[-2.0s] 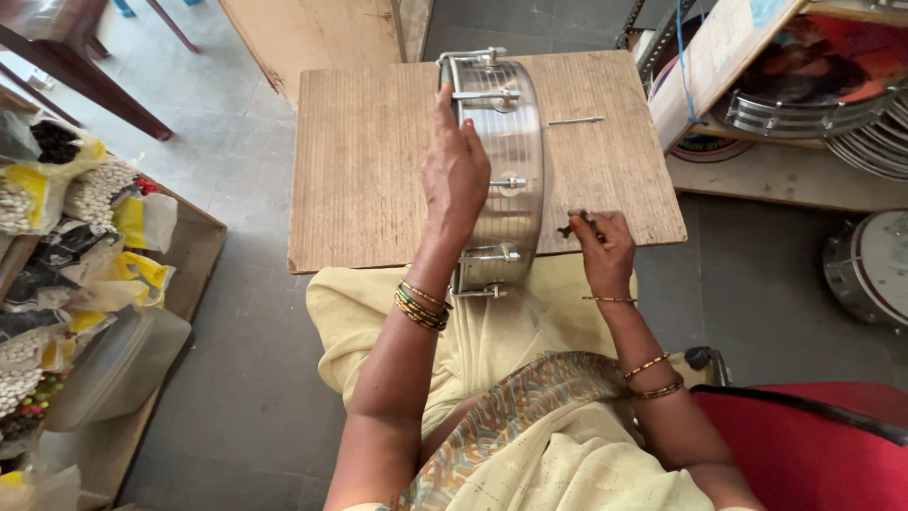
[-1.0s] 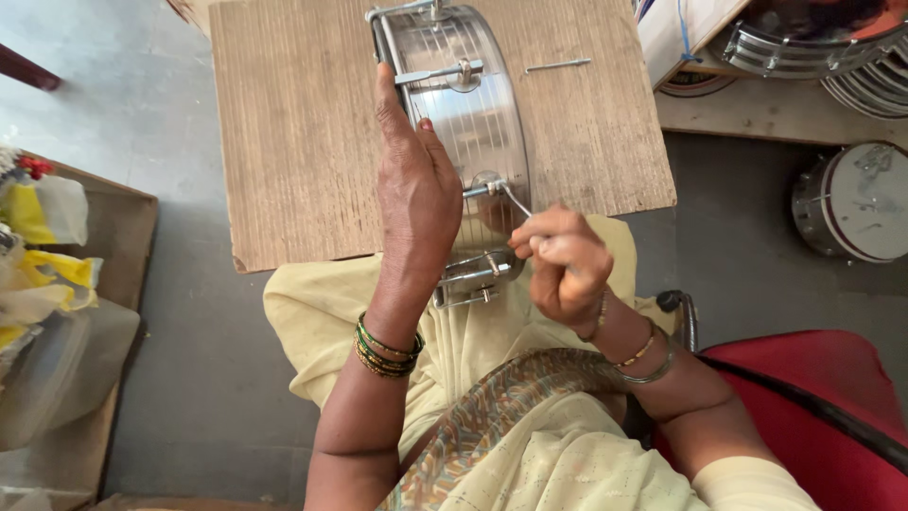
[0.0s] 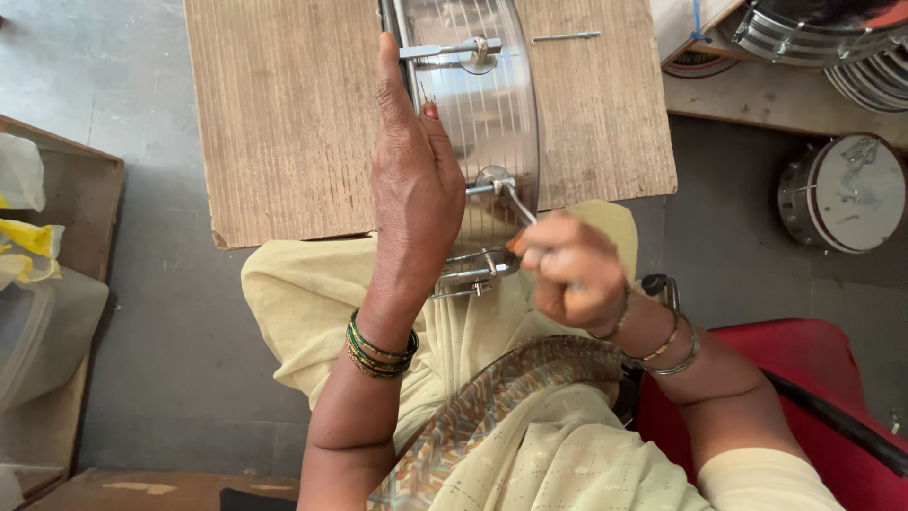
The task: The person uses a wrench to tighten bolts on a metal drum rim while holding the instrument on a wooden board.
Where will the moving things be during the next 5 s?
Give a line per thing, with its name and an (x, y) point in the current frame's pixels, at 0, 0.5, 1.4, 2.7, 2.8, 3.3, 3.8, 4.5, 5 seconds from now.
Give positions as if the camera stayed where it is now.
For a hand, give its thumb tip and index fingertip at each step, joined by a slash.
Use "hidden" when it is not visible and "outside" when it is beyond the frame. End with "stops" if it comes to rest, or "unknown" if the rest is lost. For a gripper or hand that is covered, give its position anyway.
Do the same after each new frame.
shiny steel drum: (472, 135) (486, 155) (497, 161) (494, 148) (494, 150) (499, 167) (504, 154) (493, 146) (504, 164)
silver open-ended wrench: (542, 230) (576, 194) (577, 165) (562, 247) (573, 223) (598, 252) (591, 271) (550, 262) (623, 211)
left hand: (425, 109)/(374, 47) (441, 146)/(400, 84) (459, 151)/(419, 87) (447, 143)/(406, 73) (448, 139)/(406, 75) (464, 151)/(424, 80) (469, 140)/(433, 81) (457, 139)/(419, 77) (469, 157)/(435, 96)
right hand: (531, 243)/(555, 249) (582, 185)/(595, 162) (584, 136)/(592, 117) (555, 256)/(562, 257) (562, 220)/(571, 201) (590, 258)/(613, 232) (573, 309)/(609, 312) (537, 304)/(549, 304) (629, 212)/(641, 186)

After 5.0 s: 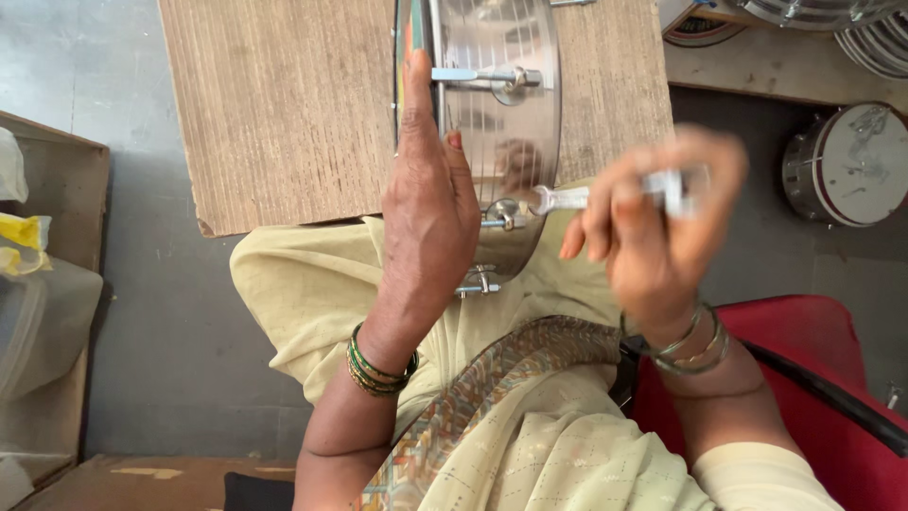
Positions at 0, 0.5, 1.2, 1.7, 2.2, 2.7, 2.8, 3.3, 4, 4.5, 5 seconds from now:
shiny steel drum: (487, 145) (474, 127) (470, 133) (472, 140) (470, 132) (483, 153) (490, 150) (492, 126) (482, 144) (482, 127) (478, 141)
silver open-ended wrench: (613, 194) (551, 241) (547, 247) (549, 147) (532, 242) (562, 155) (600, 172) (551, 245) (629, 188) (552, 243) (554, 140)
left hand: (450, 138)/(408, 72) (424, 125)/(376, 50) (420, 118)/(371, 46) (431, 129)/(381, 63) (421, 115)/(372, 51) (448, 150)/(399, 72) (455, 142)/(411, 76) (452, 114)/(411, 43) (436, 132)/(389, 56) (437, 118)/(392, 47) (435, 125)/(384, 62)
right hand: (620, 195)/(633, 167) (537, 255)/(560, 249) (536, 267)/(554, 264) (553, 101)/(551, 86) (525, 271)/(549, 280) (562, 99)/(558, 82) (615, 152)/(621, 130) (539, 286)/(558, 286) (635, 181)/(666, 117) (551, 276)/(569, 278) (559, 88)/(563, 65)

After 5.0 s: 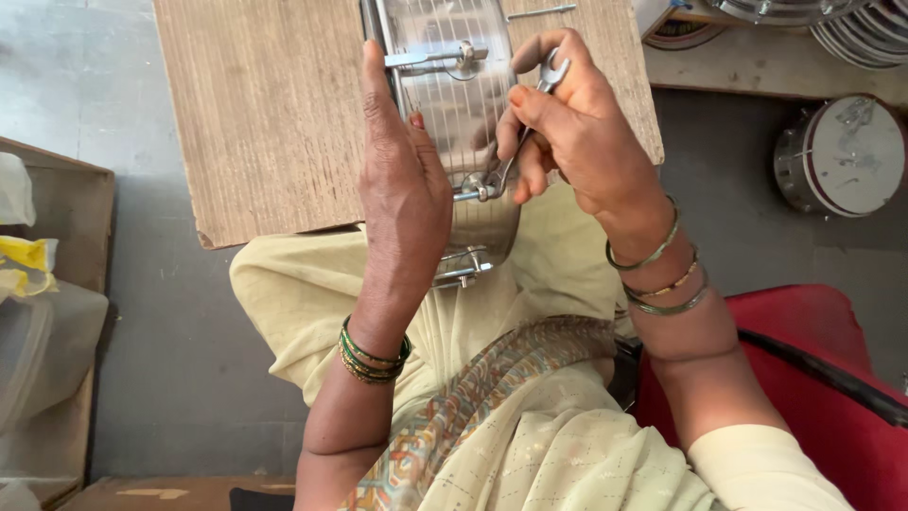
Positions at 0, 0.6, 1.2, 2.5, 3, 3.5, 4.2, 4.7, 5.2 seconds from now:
silver open-ended wrench: (526, 128) (523, 230) (566, 218) (532, 228) (567, 135) (518, 228) (593, 145) (545, 196) (613, 163)
left hand: (413, 119)/(360, 59) (415, 110)/(365, 50) (407, 122)/(359, 66) (421, 127)/(380, 52) (428, 127)/(379, 64) (405, 120)/(358, 62) (397, 133)/(342, 81) (418, 145)/(371, 79) (415, 135)/(358, 76)
right hand: (526, 78)/(530, 57) (512, 245)/(527, 250) (571, 222)/(596, 203) (533, 262)/(559, 259) (585, 94)/(586, 71) (510, 255)/(533, 257) (601, 130)/(607, 97) (541, 185)/(555, 161) (627, 153)/(644, 109)

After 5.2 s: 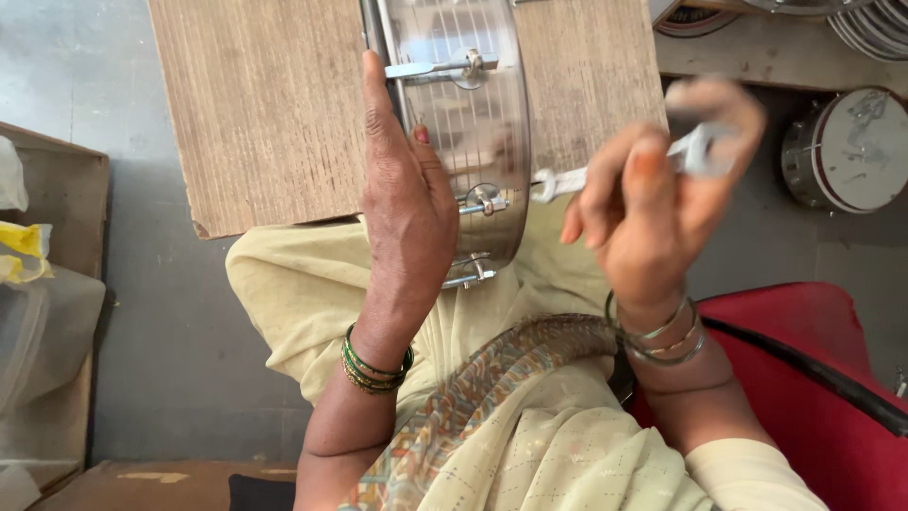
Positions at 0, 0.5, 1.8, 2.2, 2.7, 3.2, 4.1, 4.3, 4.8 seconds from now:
shiny steel drum: (458, 135) (453, 122) (448, 133) (456, 139) (474, 139) (463, 149) (439, 147) (433, 150) (424, 154)
silver open-ended wrench: (627, 168) (526, 241) (540, 145) (616, 195) (571, 166) (535, 191) (550, 206) (524, 199) (478, 73)
left hand: (417, 130)/(358, 67) (408, 124)/(352, 56) (410, 130)/(351, 69) (415, 133)/(356, 71) (439, 142)/(391, 78) (423, 178)/(368, 118) (410, 212)/(367, 178) (411, 213)/(371, 185) (394, 211)/(352, 180)
right hand: (643, 157)/(663, 110) (519, 257)/(542, 261) (527, 111)/(526, 85) (637, 179)/(649, 150) (567, 138)/(568, 122) (533, 160)/(519, 141) (557, 220)/(583, 199) (521, 213)/(541, 189) (468, 11)/outside

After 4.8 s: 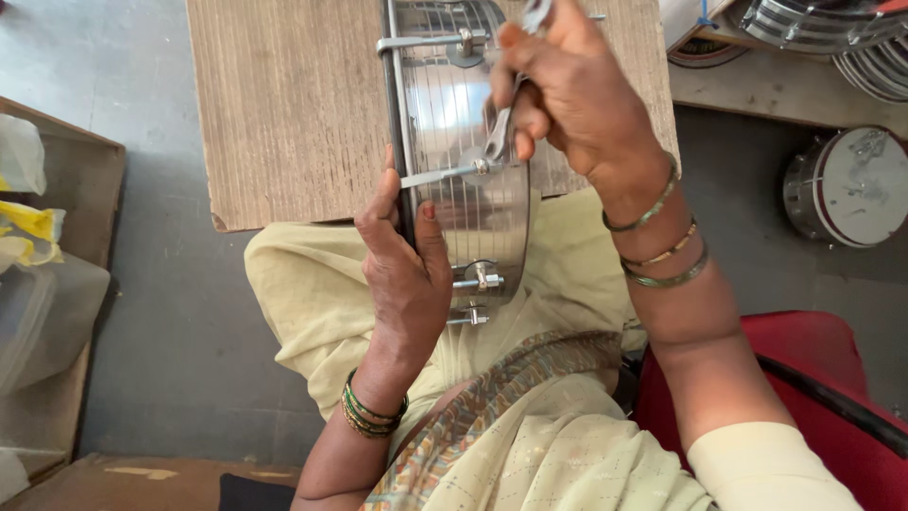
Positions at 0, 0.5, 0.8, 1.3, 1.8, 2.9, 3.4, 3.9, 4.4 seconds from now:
shiny steel drum: (458, 156) (468, 160) (473, 168) (475, 163) (483, 170) (489, 162) stops
silver open-ended wrench: (516, 82) (561, 184) (521, 100) (560, 220) (609, 112) (568, 229) (597, 129) (582, 205) (623, 208)
left hand: (425, 209)/(389, 177) (432, 216)/(402, 182) (440, 223)/(411, 190) (441, 227)/(413, 193) (457, 237)/(429, 203) (460, 244)/(436, 213) (461, 243)/(439, 211) (454, 240)/(431, 207) (452, 239)/(430, 209)
right hand: (513, 24)/(509, 11) (537, 176)/(554, 146) (503, 48)/(492, 15) (553, 212)/(570, 191) (609, 92)/(649, 21) (567, 250)/(593, 236) (608, 90)/(618, 60) (550, 213)/(567, 201) (613, 215)/(682, 183)

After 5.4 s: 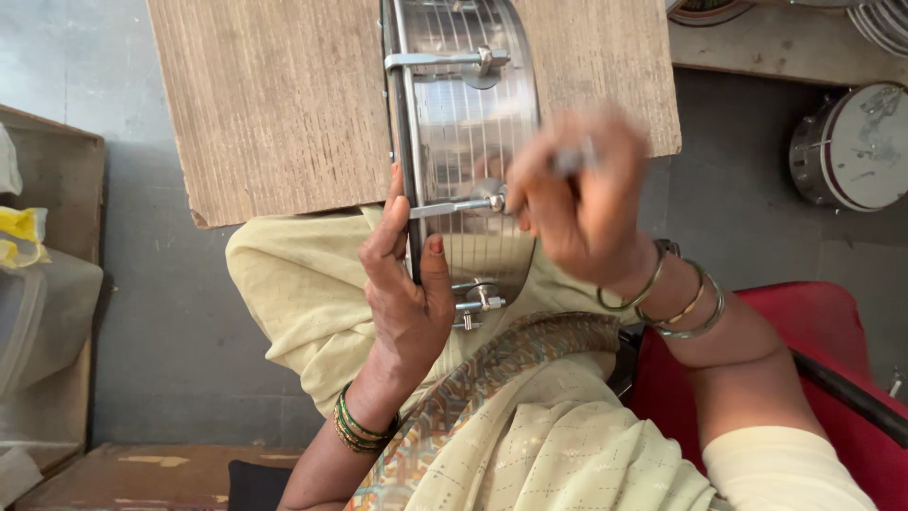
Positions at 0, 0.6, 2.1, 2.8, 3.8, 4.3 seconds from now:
silver open-ended wrench: (546, 173) (561, 221) (581, 204) (581, 87) (564, 221) (538, 124)
right hand: (517, 175)/(537, 123) (535, 240)/(571, 216) (559, 199)/(589, 172) (568, 72)/(597, 3) (528, 233)/(541, 223) (525, 84)/(528, 23)

